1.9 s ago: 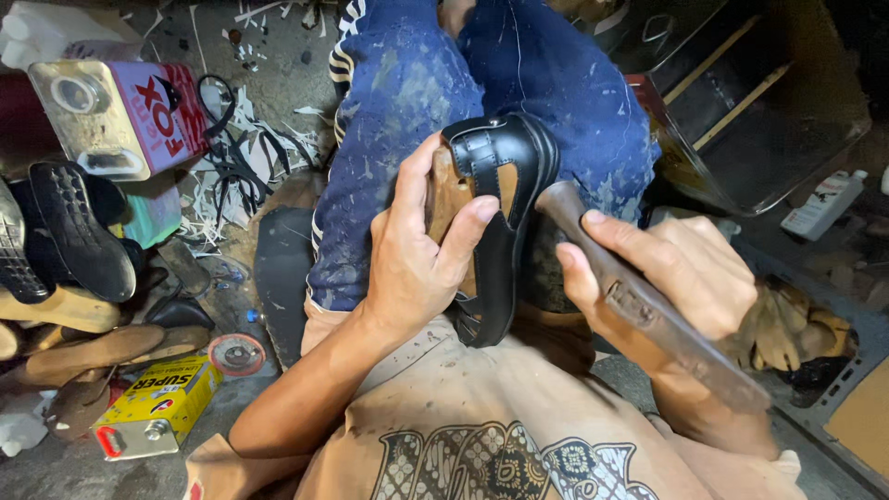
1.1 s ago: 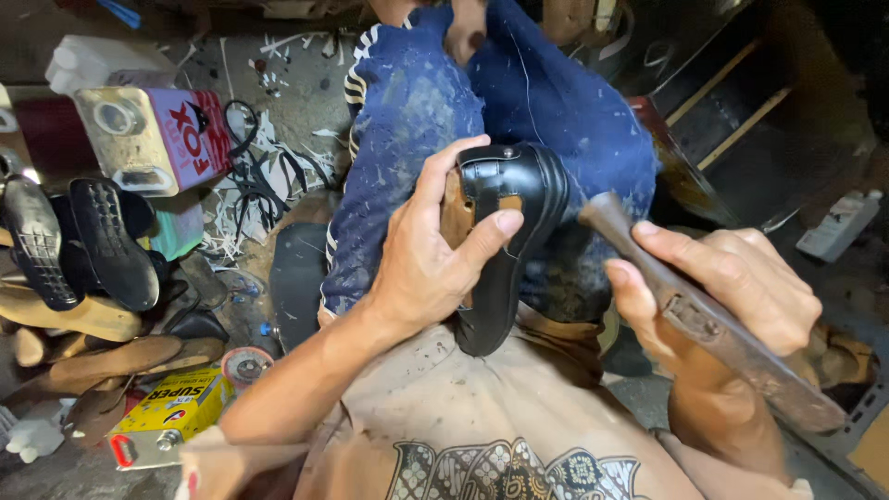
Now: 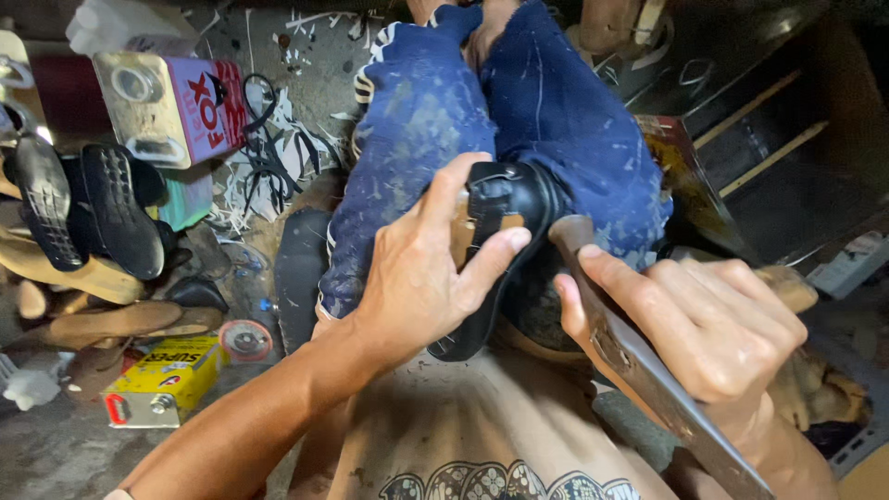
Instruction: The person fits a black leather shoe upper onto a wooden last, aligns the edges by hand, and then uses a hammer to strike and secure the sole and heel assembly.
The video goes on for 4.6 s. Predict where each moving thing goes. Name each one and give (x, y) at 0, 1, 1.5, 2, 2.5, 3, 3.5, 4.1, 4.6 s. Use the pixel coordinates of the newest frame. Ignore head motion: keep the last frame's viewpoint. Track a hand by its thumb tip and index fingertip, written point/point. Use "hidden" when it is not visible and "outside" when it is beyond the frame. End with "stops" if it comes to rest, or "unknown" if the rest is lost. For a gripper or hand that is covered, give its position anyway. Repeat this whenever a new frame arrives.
black leather shoe on wooden last: (497, 247) (513, 237) (508, 238) (512, 247) (539, 260) (585, 240) (580, 211) (572, 232) (545, 213)
cobbler's hammer: (618, 347) (689, 301) (719, 218) (700, 287) (717, 412) (742, 398) (753, 352) (766, 393) (743, 350)
left hand: (517, 244)/(484, 169) (533, 254)/(510, 170) (529, 258)/(508, 175) (530, 257)/(512, 176) (541, 281)/(534, 192) (562, 223)/(568, 213) (561, 216)/(573, 209) (559, 270)/(577, 253) (553, 269)/(572, 254)
right hand: (569, 275)/(586, 268) (599, 258)/(612, 233) (605, 239)/(605, 204) (600, 255)/(624, 232) (616, 365)/(630, 335) (666, 328)/(695, 311) (650, 286)/(672, 275) (656, 338)/(685, 307) (641, 299)/(667, 285)

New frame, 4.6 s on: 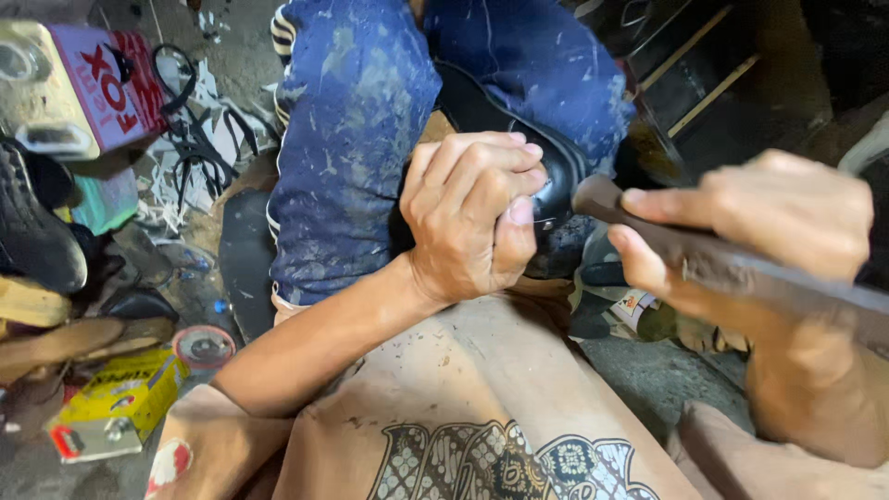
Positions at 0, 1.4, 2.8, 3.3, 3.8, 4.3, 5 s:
black leather shoe on wooden last: (507, 146) (479, 120) (474, 97) (482, 102) (488, 104) (495, 108) (494, 127)
cobbler's hammer: (715, 264) (662, 319) (620, 277) (642, 262) (622, 251) (647, 272) (646, 131)
left hand: (522, 204)/(539, 190) (463, 140)/(454, 115) (468, 145)/(430, 97) (478, 153)/(442, 104) (479, 158)/(449, 106) (485, 165)/(456, 107) (485, 172)/(468, 128)
right hand: (613, 229)/(636, 211) (595, 269)/(616, 247) (558, 235)/(572, 223) (563, 235)/(580, 217) (548, 221)/(564, 212) (579, 232)/(599, 216) (540, 201)/(560, 176)

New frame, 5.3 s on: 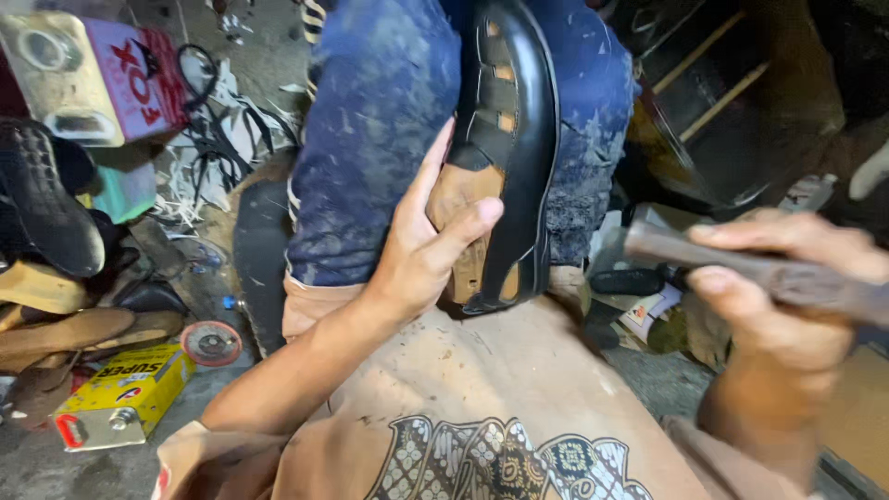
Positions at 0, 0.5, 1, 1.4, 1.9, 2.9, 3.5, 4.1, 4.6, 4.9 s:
black leather shoe on wooden last: (500, 164) (497, 179) (505, 172) (500, 217) (499, 210) (497, 206) (501, 203) (507, 214) (499, 205) (507, 207)
cobbler's hammer: (792, 281) (637, 323) (704, 291) (658, 329) (646, 308) (649, 294) (665, 261) (667, 291) (668, 264) (689, 261)
left hand: (493, 210)/(454, 127) (484, 227)/(456, 154) (523, 208)/(464, 125) (498, 192)/(479, 136) (501, 194)/(482, 136) (496, 192)/(484, 134) (513, 196)/(481, 136) (516, 179)/(515, 133) (514, 176)/(500, 138) (533, 183)/(526, 137)
right hand: (701, 271)/(713, 244) (565, 299)/(584, 272) (617, 273)/(630, 251) (588, 301)/(603, 279) (567, 283)/(585, 263) (581, 264)/(597, 243) (571, 250)/(589, 234) (597, 259)/(615, 237) (579, 243)/(595, 222) (588, 249)/(601, 225)

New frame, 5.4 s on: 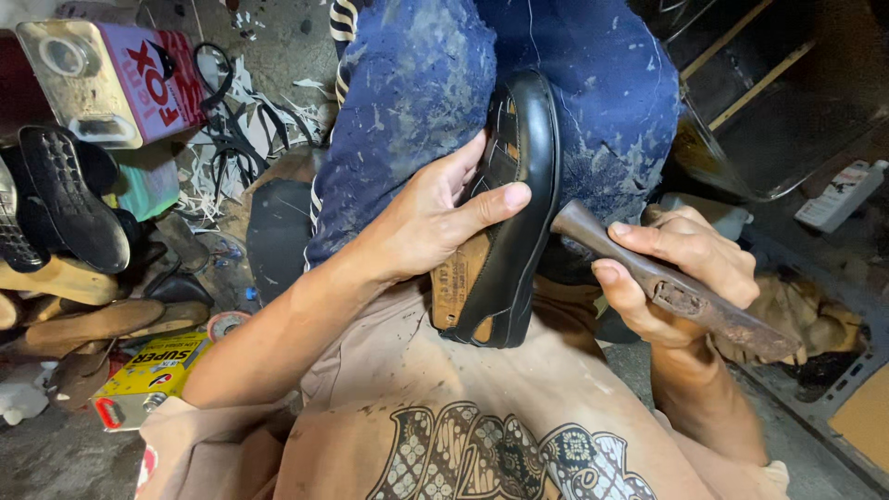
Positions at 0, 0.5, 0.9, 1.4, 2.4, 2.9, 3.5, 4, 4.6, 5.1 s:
black leather shoe on wooden last: (503, 215) (504, 209) (509, 212) (509, 208) (508, 202) (508, 199) (512, 200) (515, 197) (515, 186) (509, 176)
cobbler's hammer: (674, 294) (696, 252) (702, 281) (706, 263) (725, 263) (740, 210) (752, 242) (757, 176) (770, 192) (796, 130)
left hand: (522, 196)/(537, 144) (527, 193)/(535, 147) (530, 185)/(545, 135) (536, 183)/(536, 139) (527, 175)/(540, 106) (532, 175)/(537, 112) (533, 176)/(525, 106) (530, 170)/(543, 117) (535, 154)/(551, 109) (526, 137)/(556, 109)
right hand: (605, 259)/(623, 237) (587, 233)/(605, 217) (604, 259)/(621, 230) (604, 242)/(620, 216) (630, 238)/(653, 203) (608, 210)/(626, 184) (643, 220)/(666, 187) (625, 203)/(629, 161) (636, 187)/(660, 150) (638, 162)/(646, 118)

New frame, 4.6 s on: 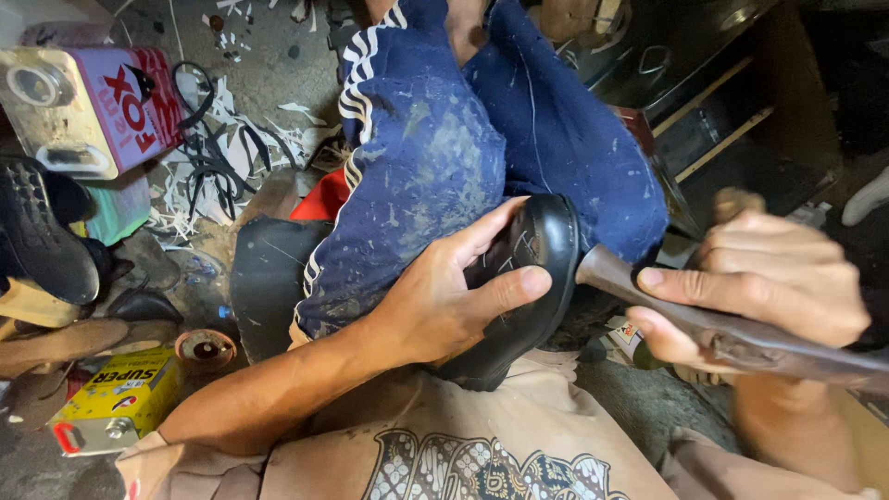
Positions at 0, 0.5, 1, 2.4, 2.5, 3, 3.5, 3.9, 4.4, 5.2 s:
black leather shoe on wooden last: (517, 294) (512, 292) (513, 284) (541, 363) (544, 361) (551, 360) (542, 356) (574, 347) (563, 326) (533, 316)
cobbler's hammer: (743, 344) (768, 305) (759, 302) (583, 411) (583, 411) (604, 368) (668, 408) (706, 493) outside (707, 499)
left hand: (540, 281)/(550, 214) (535, 278)/(556, 220) (534, 282)/(551, 216) (594, 393)/(588, 317) (597, 389)/(593, 314) (595, 382)/(586, 321) (593, 363)/(584, 290) (612, 344)/(617, 295) (570, 366)/(611, 280) (591, 317)/(591, 261)
right hand: (627, 314)/(650, 282) (632, 299)/(640, 257) (648, 288)/(667, 249) (597, 372)/(655, 356) (594, 375)/(649, 352) (584, 378)/(614, 374) (623, 394)/(622, 391) (642, 437)/(654, 399) (610, 428)/(646, 414) (627, 422)/(649, 381)

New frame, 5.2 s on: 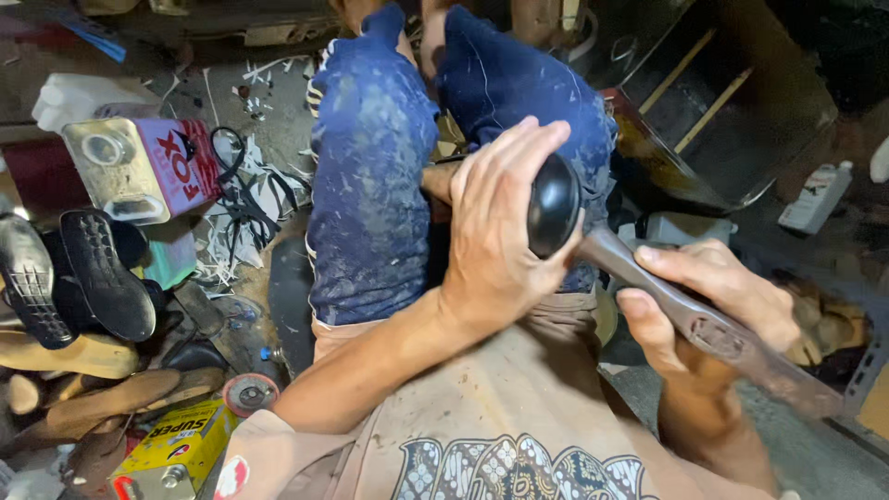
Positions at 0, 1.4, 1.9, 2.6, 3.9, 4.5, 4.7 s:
black leather shoe on wooden last: (521, 201) (520, 203) (511, 199) (505, 218) (499, 168) stops
cobbler's hammer: (715, 333) (743, 331) (743, 260) (781, 249) (690, 326) (683, 307) (679, 277)
left hand: (580, 211)/(559, 140) (579, 248)/(566, 166) (554, 239)/(565, 182) (533, 351)/(446, 219) (503, 152)/(429, 132) (501, 166)/(419, 142) (501, 167)/(430, 146)
right hand: (631, 293)/(646, 257) (644, 289)/(669, 258) (632, 275)/(646, 235) (682, 274)/(668, 240) (599, 302)/(611, 289) (596, 297)/(603, 274) (592, 286)/(597, 264)

